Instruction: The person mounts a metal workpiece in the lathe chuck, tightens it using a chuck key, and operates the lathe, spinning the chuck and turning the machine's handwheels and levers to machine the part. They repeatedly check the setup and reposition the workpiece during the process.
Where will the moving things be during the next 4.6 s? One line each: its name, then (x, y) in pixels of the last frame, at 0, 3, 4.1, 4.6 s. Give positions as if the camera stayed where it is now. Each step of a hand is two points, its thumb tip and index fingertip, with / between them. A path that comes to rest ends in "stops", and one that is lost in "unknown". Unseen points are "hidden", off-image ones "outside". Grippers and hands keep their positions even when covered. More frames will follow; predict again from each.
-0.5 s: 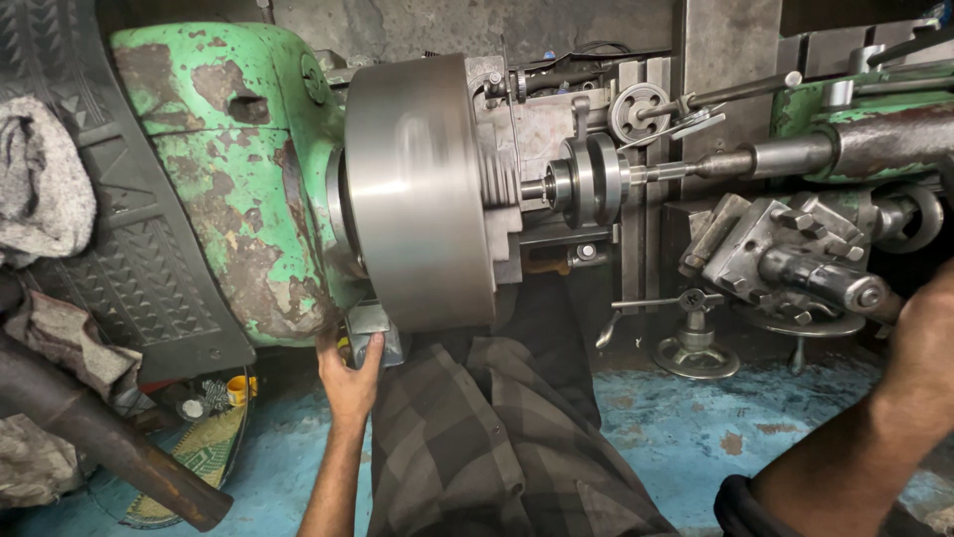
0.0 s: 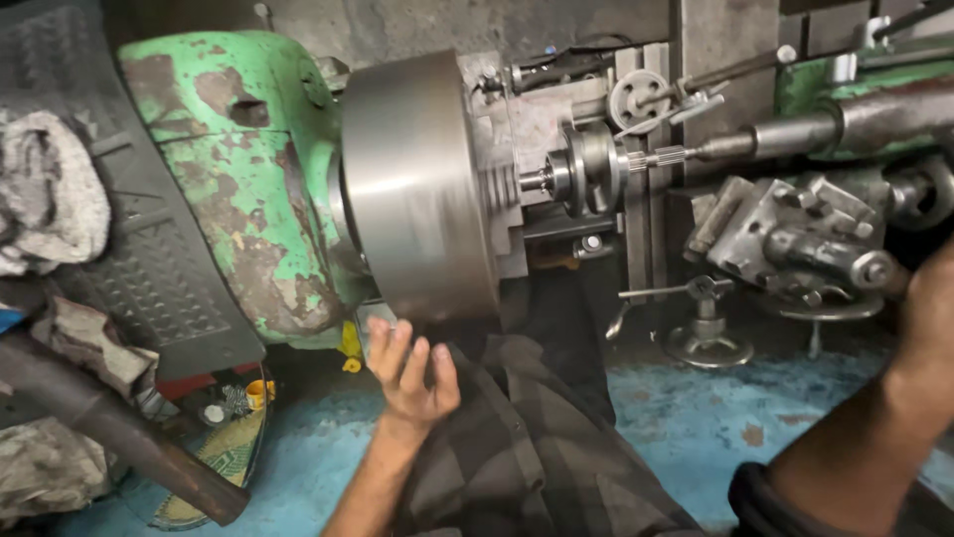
left hand: (444, 341)/(417, 321) (367, 179)/(357, 121) (446, 277)/(436, 261) (462, 257)/(445, 251)

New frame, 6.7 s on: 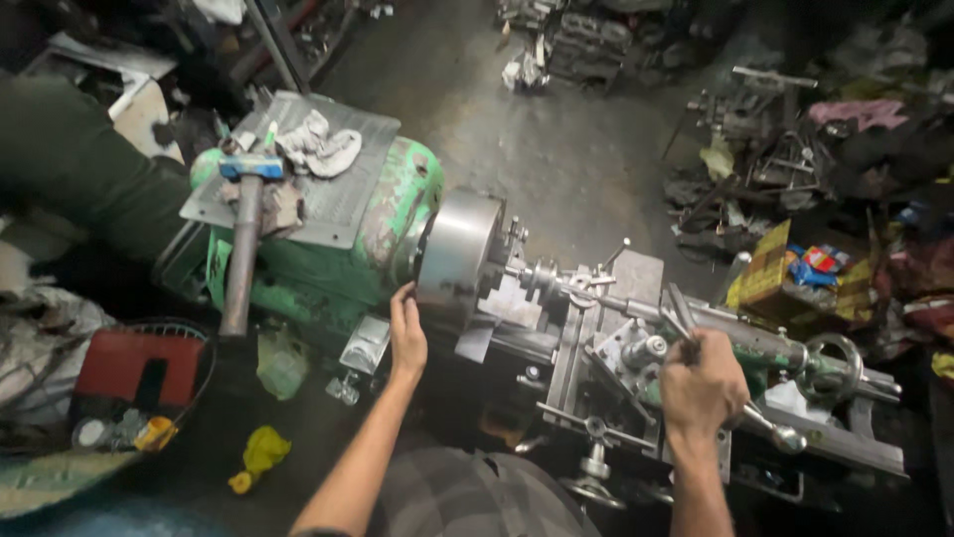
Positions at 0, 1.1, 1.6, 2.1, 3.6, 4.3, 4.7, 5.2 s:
steel T-handle chuck key: (686, 331) (466, 174) (444, 182) (451, 182) (462, 181) (467, 183) (431, 334) (462, 362)
steel crankshaft workpiece: (544, 279) (520, 279) (527, 281) (527, 281) (527, 281) (527, 281) (534, 278) (522, 276)
left hand: (409, 281)/(413, 263) (394, 248)/(396, 227) (484, 177)/(487, 164) (486, 182)/(480, 165) (491, 170)/(480, 151) (489, 180)/(481, 163) (406, 351)/(421, 341) (410, 291)/(403, 257)
right hand: (685, 340)/(691, 339) (440, 174)/(468, 180) (421, 174)/(462, 168) (446, 212)/(489, 184) (496, 185)/(524, 215) (494, 203)/(506, 214) (439, 384)/(454, 347) (461, 388)/(457, 364)

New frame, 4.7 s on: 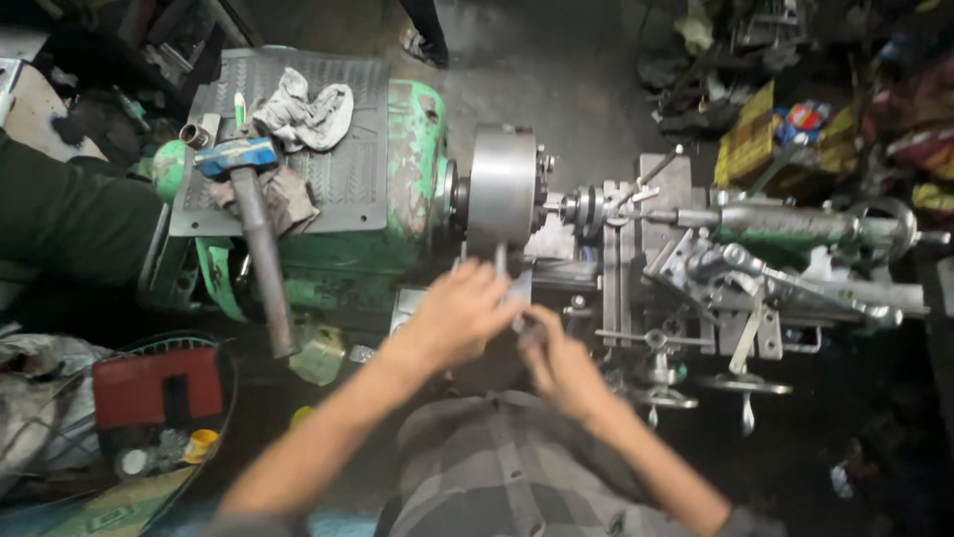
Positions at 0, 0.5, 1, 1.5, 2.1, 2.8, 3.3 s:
steel T-handle chuck key: (510, 295) (547, 315) (522, 258) (490, 275) (507, 278) (533, 328) (536, 337)
left hand: (495, 319)/(510, 306) (484, 256)/(466, 221) (474, 261)/(475, 240) (403, 299)/(415, 273) (411, 321)/(435, 298) (457, 350)/(458, 379) (443, 375)/(459, 377)
right hand: (527, 341)/(532, 301) (553, 341)/(543, 318) (538, 270)/(519, 255) (519, 285)/(497, 265) (628, 312)/(551, 297) (616, 359)/(563, 342) (618, 376)/(571, 356)

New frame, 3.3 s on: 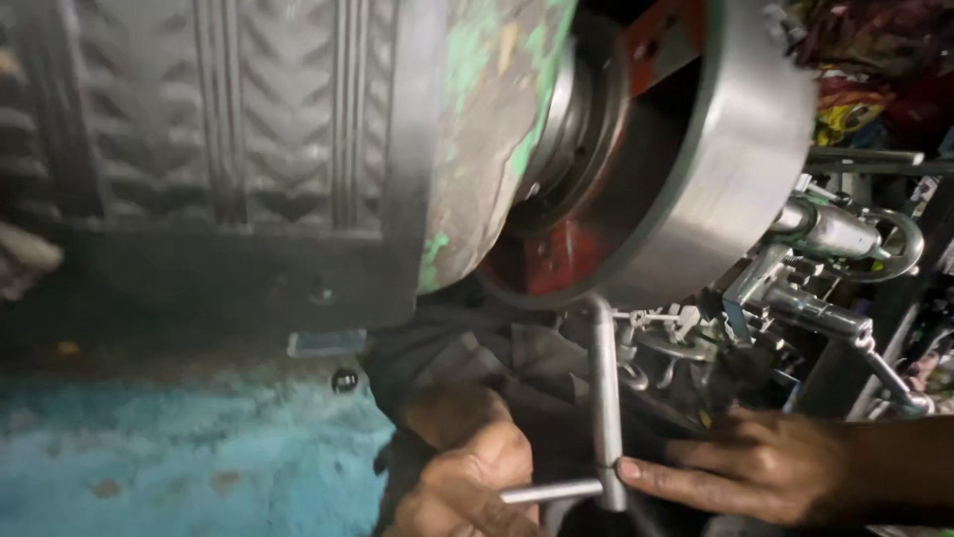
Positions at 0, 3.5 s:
steel T-handle chuck key: (607, 440) (846, 281)
left hand: outside (433, 284)/(376, 233)
right hand: (717, 522)/(644, 465) (838, 306)/(835, 309)

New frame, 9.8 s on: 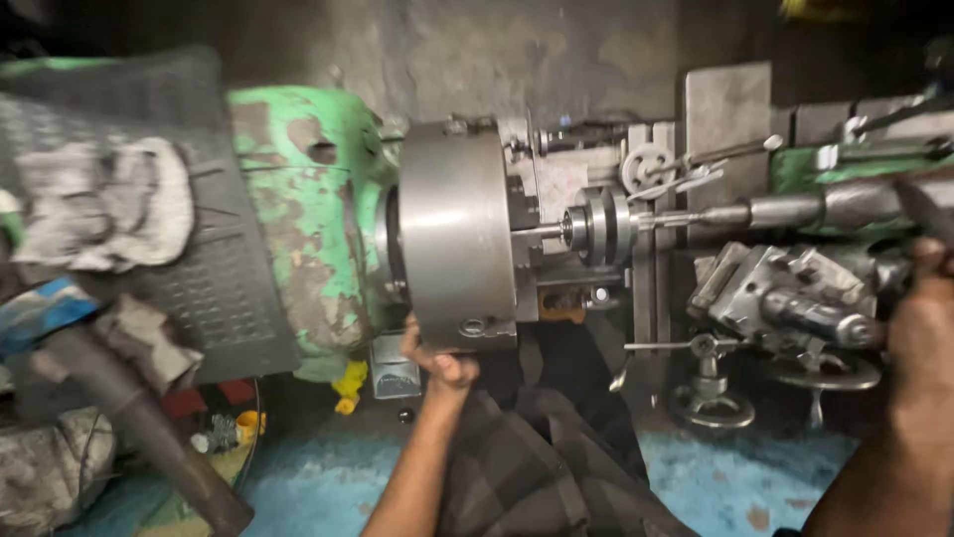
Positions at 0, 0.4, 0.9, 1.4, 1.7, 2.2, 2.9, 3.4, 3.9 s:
steel T-handle chuck key: hidden (928, 237) (503, 388) (479, 476) (465, 470) (453, 464) (476, 470) (481, 441) (484, 461)
left hand: (452, 319)/(417, 285) (440, 249)/(389, 209) (462, 329)/(414, 320) (365, 521)/(347, 509) (359, 454)/(362, 423) (397, 455)/(396, 460) (384, 461)/(407, 428) outside (428, 512)/(442, 514)

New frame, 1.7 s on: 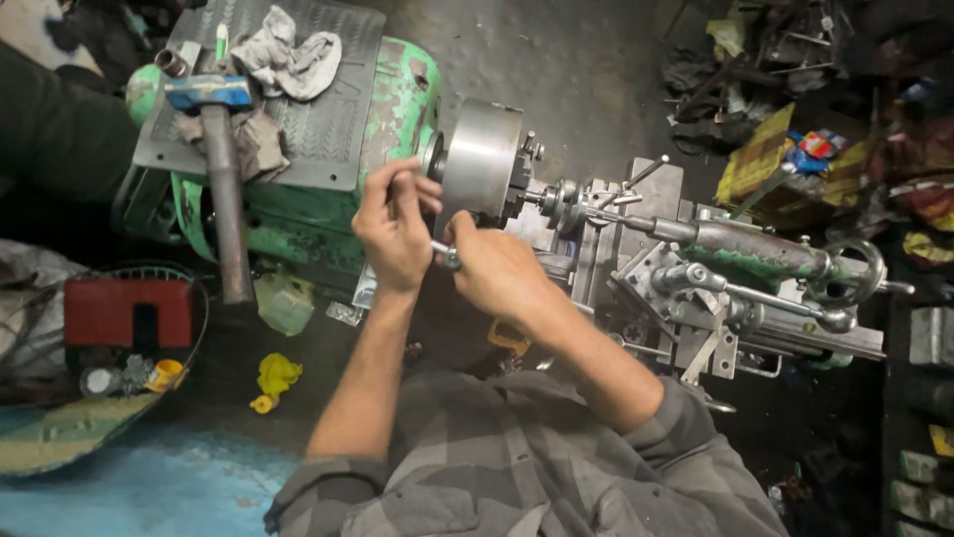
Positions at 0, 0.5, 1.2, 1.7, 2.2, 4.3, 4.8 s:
steel T-handle chuck key: (449, 254) (439, 257) (455, 256) (455, 265) (445, 307) hidden hidden
left hand: (410, 182)/(417, 171) (416, 218)/(422, 206) (429, 177)/(444, 170) (427, 193)/(429, 217) (409, 289)/(413, 304) (387, 267)/(364, 254) (387, 267)/(364, 254)
right hand: (464, 267)/(460, 237) (447, 298)/(443, 252) (467, 314)/(462, 259) (481, 356)/(481, 331) (463, 358)/(470, 334) unknown

